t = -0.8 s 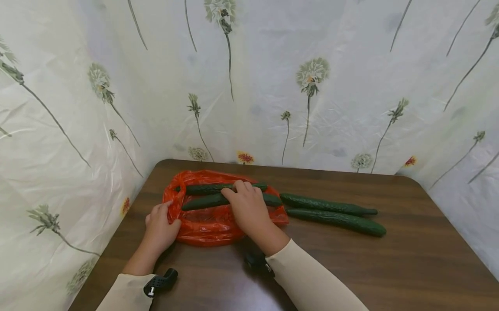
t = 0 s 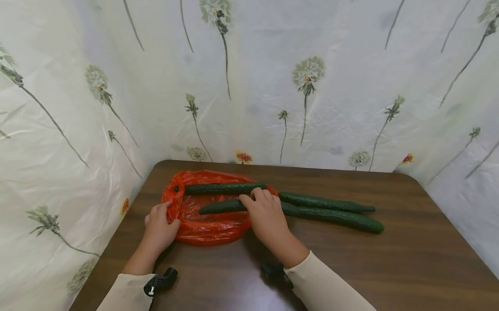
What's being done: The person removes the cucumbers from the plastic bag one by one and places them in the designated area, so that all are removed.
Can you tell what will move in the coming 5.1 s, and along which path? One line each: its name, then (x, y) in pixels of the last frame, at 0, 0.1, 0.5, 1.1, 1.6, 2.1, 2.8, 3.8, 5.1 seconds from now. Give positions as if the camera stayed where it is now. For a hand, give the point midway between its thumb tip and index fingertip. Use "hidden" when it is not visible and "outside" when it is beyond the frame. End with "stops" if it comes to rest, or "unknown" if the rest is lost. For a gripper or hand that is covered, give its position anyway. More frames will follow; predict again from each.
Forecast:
long green cucumber: (249, 205) (252, 205) (262, 207) (280, 209) (291, 212) (311, 214) (327, 215) (326, 221) (326, 224)
right hand: (255, 202) (257, 202) (267, 205) (285, 206) (295, 209) (311, 212) (326, 211) (326, 217) (324, 221)

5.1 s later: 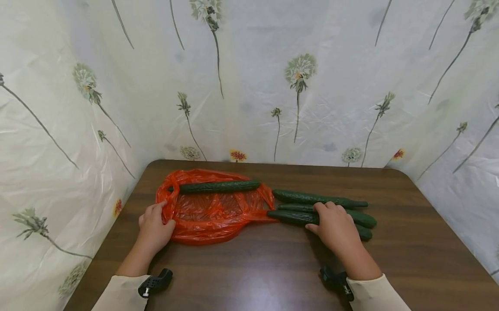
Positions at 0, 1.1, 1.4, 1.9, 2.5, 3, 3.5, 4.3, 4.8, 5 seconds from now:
right hand: (318, 217) (296, 205) (287, 203) (273, 196) (252, 194) (237, 193) (227, 194) (220, 190) stops

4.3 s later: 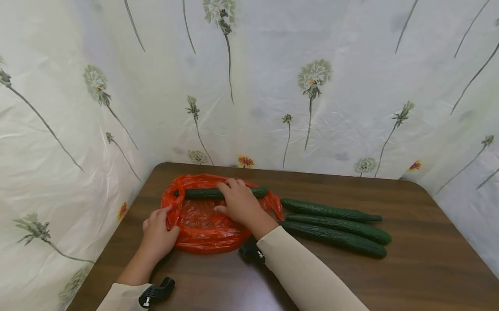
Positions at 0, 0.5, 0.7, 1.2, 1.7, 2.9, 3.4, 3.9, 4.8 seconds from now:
long green cucumber: (222, 194) (222, 193) (222, 193) (223, 195) (224, 196) (244, 195) (257, 201) (274, 210) (308, 228)
right hand: (227, 196) (226, 193) (227, 196) (231, 191) (232, 194) (254, 195) (265, 202) (285, 211) (315, 227)

